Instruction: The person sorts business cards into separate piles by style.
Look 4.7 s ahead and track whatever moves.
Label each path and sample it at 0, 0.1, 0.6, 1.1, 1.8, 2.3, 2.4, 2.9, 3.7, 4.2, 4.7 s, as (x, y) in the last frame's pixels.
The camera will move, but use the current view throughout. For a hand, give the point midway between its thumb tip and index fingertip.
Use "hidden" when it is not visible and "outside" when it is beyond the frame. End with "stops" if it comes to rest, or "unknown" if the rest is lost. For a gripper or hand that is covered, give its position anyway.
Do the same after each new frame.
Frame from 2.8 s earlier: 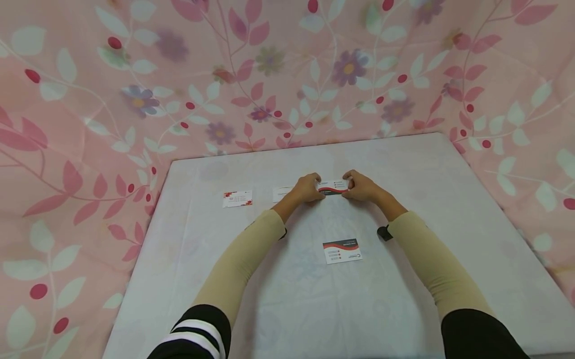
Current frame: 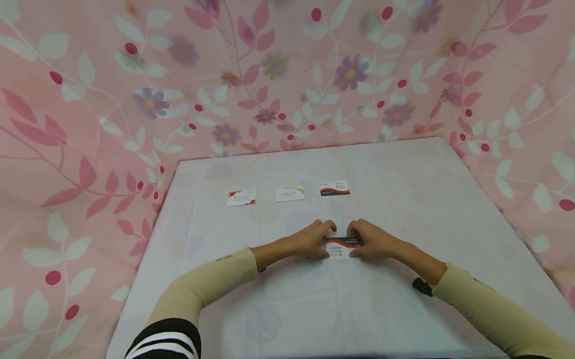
white business card with dark and red wave: (343, 247) (343, 247) (344, 243) (339, 235) (339, 223) (337, 210) (338, 207) (337, 195) (336, 187) stops
left hand: (332, 246) (332, 248) (335, 246) (332, 237) (331, 226) (330, 212) (330, 210) (329, 197) (327, 188) stops
right hand: (348, 248) (348, 245) (347, 236) (344, 231) (344, 225) (344, 212) (344, 209) (342, 195) (339, 187) stops

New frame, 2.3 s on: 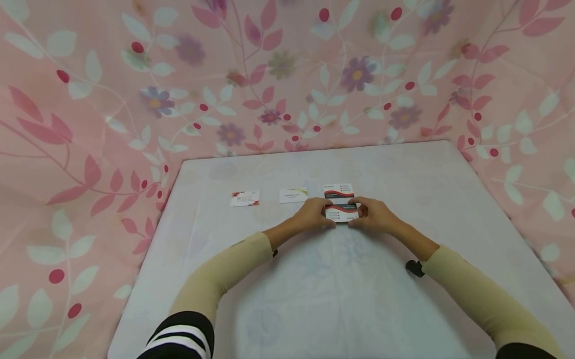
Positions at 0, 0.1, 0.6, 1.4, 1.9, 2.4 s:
white business card with dark and red wave: (341, 212) (342, 209) (341, 197) (340, 188) stops
left hand: (334, 215) (334, 213) (333, 199) (331, 190) stops
right hand: (348, 214) (348, 212) (346, 198) (344, 189) stops

